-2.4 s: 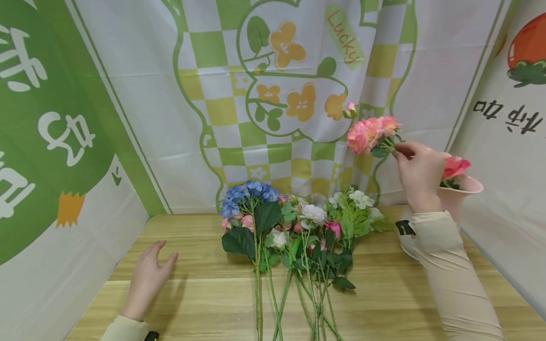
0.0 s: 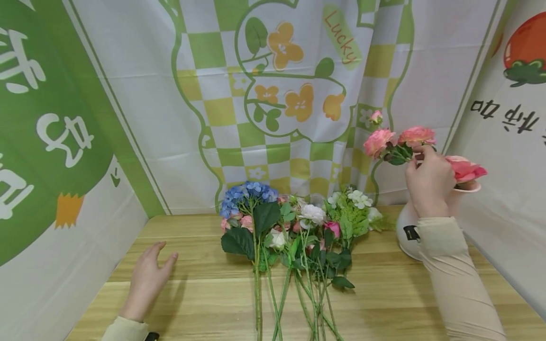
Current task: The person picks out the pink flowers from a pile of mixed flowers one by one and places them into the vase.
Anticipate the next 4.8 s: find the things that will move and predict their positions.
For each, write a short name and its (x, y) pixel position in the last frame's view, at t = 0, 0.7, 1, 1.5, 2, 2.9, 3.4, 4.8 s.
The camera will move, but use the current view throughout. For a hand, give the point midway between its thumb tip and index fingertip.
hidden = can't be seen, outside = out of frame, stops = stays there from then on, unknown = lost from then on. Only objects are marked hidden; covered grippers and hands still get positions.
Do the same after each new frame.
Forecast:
pink peony sprig with bud: (399, 144) (402, 146) (411, 146) (418, 148) (421, 148) stops
right hand: (405, 155) (404, 154) (409, 158) (416, 162) (417, 165) (418, 170) (413, 164) (351, 190)

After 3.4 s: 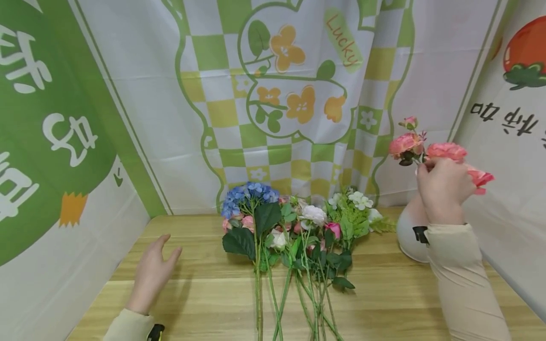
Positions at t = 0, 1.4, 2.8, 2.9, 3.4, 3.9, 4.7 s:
left hand: (171, 239) (246, 215) (275, 210) (272, 211) (274, 213) (273, 209) (269, 209)
right hand: (413, 166) (351, 191) (337, 204) (338, 203) (341, 201) (338, 203) (334, 207)

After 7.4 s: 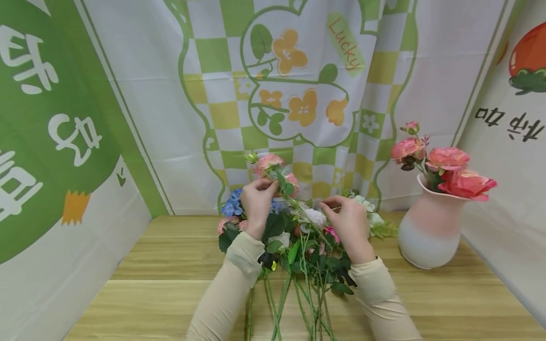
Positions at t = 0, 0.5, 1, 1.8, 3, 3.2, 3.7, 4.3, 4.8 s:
pink peony sprig with green leaves: (277, 176) (285, 180) (290, 185) (294, 189) (306, 184) (308, 182) (309, 181) (319, 174) (327, 163)
left hand: (271, 181) (278, 187) (283, 194) (287, 199) (266, 200) (260, 202) (240, 207) (234, 218) (224, 222)
right hand: (311, 203) (298, 204) (295, 208) (297, 213) (306, 208) (308, 207) (310, 207) (322, 197) (331, 184)

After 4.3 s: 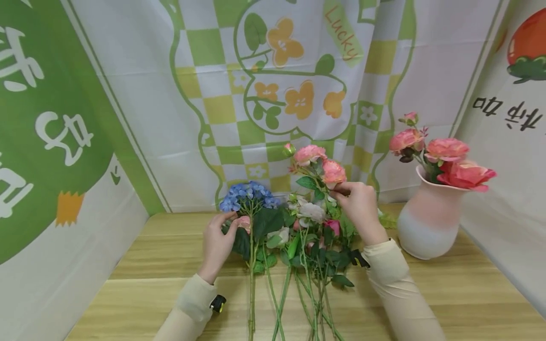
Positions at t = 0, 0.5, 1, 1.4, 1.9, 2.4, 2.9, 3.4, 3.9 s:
pink peony sprig with green leaves: (317, 168) (325, 157) (334, 147) (340, 140) (350, 130) (368, 114) (374, 103) (376, 99) (379, 112)
left hand: (232, 215) (223, 219) (213, 222) (207, 225) (196, 228) (192, 231) (189, 234) (184, 234) (181, 235)
right hand: (321, 191) (330, 178) (341, 166) (347, 160) (354, 150) (368, 140) (373, 129) (372, 123) (380, 132)

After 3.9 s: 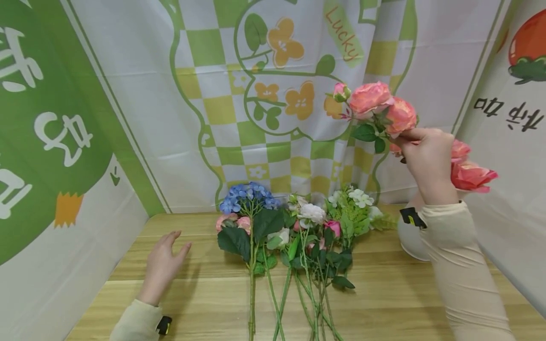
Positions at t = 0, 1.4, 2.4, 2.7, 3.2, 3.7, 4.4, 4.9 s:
pink peony sprig with green leaves: (380, 113) (407, 132) (412, 126) (422, 118) (414, 130) (414, 134) (416, 142) (419, 144)
right hand: (381, 133) (405, 154) (407, 151) (411, 146) (412, 161) (414, 164) (417, 171) (419, 174)

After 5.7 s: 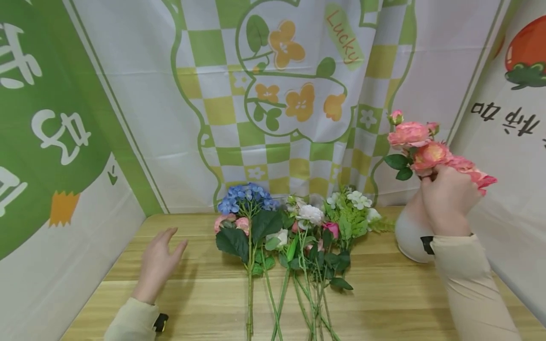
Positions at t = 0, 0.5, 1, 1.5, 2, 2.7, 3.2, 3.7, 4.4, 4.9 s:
light pink flower sprig: (234, 224) (234, 224) (234, 224) (234, 224) (236, 224) (235, 225) (235, 225) (235, 221) (234, 209) (238, 202)
left hand: (177, 233) (196, 224) (218, 222) (230, 225) (221, 226) (229, 244) (236, 232) (234, 224) (225, 231) (228, 223)
right hand: (419, 178) (411, 169) (373, 180) (352, 192) stops

